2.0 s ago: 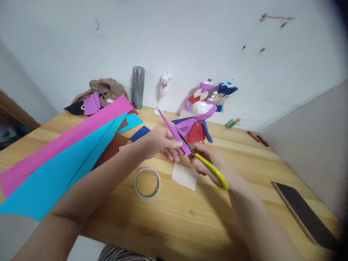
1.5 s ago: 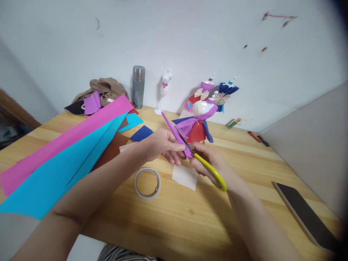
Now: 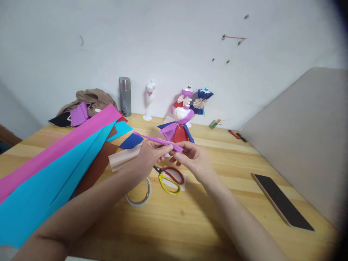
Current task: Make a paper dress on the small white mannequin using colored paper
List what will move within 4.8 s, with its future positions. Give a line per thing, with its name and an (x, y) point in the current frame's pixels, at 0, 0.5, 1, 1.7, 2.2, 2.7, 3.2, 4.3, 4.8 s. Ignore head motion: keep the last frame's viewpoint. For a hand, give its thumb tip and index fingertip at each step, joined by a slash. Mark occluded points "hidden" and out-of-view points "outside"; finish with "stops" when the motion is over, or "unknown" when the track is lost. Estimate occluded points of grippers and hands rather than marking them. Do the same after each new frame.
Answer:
narrow purple paper strip: (160, 141) (161, 142) (167, 143) (181, 136) (182, 127) (183, 124) stops
left hand: (174, 146)/(175, 149) (178, 148)/(178, 147) (174, 140)/(172, 150) (177, 135)/(176, 136) (174, 125)/(173, 127) (175, 124)/(176, 127) (175, 124)/(176, 127) (176, 123)/(173, 123) (175, 125)/(174, 123)
right hand: (170, 155)/(172, 152) (173, 149)/(179, 154) (178, 147)/(181, 147) (191, 138)/(194, 142) (191, 128)/(193, 132) (190, 125)/(193, 130) (190, 125)/(193, 129) (187, 122)/(191, 126) (188, 123)/(190, 125)

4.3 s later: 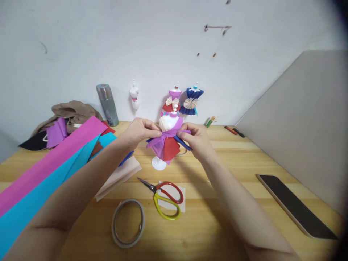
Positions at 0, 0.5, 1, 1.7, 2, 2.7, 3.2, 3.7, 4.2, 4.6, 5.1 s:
narrow purple paper strip: (170, 134) (170, 135) (170, 134) (170, 135) (171, 136) (173, 137) (171, 137) (172, 136) (176, 139) (172, 138) (173, 137)
left hand: (162, 136)/(160, 136) (161, 138)/(161, 136) (162, 136)/(162, 133) (162, 137)/(162, 135) (162, 136)/(161, 135) (162, 137)/(161, 135) (161, 135)/(161, 133) (162, 135)/(162, 133) (164, 135)/(165, 124) (156, 138)/(164, 130) (163, 138)/(162, 120)
right hand: (176, 133)/(181, 136) (177, 134)/(180, 135) (175, 132)/(178, 132) (177, 135)/(181, 136) (180, 136)/(184, 140) (183, 136)/(185, 139) (182, 137)/(183, 139) (182, 136)/(185, 141) (183, 135)/(187, 139) (181, 136)/(185, 140) (181, 137)/(182, 140)

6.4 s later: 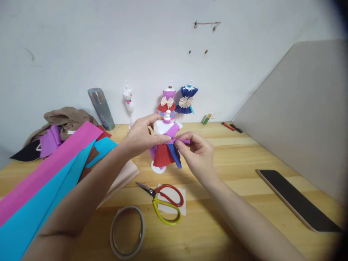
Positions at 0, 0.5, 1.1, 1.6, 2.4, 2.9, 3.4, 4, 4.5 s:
left hand: (173, 140)/(169, 123) (175, 146)/(158, 106) (175, 144)/(166, 112) (174, 144)/(166, 113) (171, 144)/(165, 116) (171, 145)/(167, 116) (172, 146)/(168, 116) (167, 140)/(168, 124) (164, 140)/(168, 120)
right hand: (176, 141)/(177, 145) (174, 142)/(177, 144) (176, 143)/(176, 149) (177, 144)/(176, 149) (174, 138)/(177, 141) (174, 137)/(175, 140) (170, 134)/(174, 137) stops

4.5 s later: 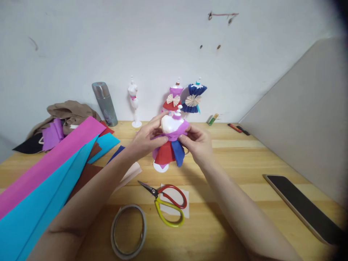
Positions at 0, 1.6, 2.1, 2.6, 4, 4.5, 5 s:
left hand: (171, 139)/(176, 118) (168, 141)/(166, 134) (166, 143)/(166, 139) (170, 141)/(170, 136) (168, 140)/(167, 136) stops
right hand: (175, 135)/(181, 136) (172, 142)/(175, 148) (171, 140)/(178, 145) (183, 135)/(186, 132) (174, 143)/(178, 147) (174, 145)/(172, 151) (172, 145)/(174, 149)

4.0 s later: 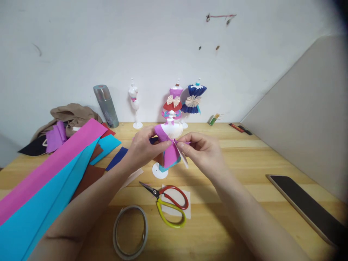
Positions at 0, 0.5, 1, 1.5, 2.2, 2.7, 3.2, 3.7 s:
left hand: (168, 141)/(168, 137) (168, 140)/(167, 138) (168, 141)/(167, 138) (171, 146)/(170, 140) (168, 146)/(169, 146) (174, 149)/(172, 149) (169, 146)/(173, 146) (170, 146)/(173, 142)
right hand: (174, 144)/(178, 147) (174, 146)/(173, 152) (172, 145)/(174, 150) (173, 150)/(170, 151) (177, 151)/(173, 155) (174, 145)/(186, 153) (172, 145)/(181, 145) (170, 146)/(175, 145)

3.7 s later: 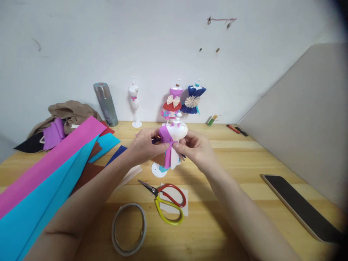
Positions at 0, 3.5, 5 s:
scissors with red and yellow handles: (163, 199) (200, 238) (206, 251)
small white mannequin with multicolored paper dress: (171, 144) (144, 224) (148, 233)
left hand: (170, 144)/(172, 141) (150, 200)/(134, 219) (157, 214)/(140, 231)
right hand: (170, 144)/(175, 143) (178, 238)/(184, 217) (192, 244)/(187, 220)

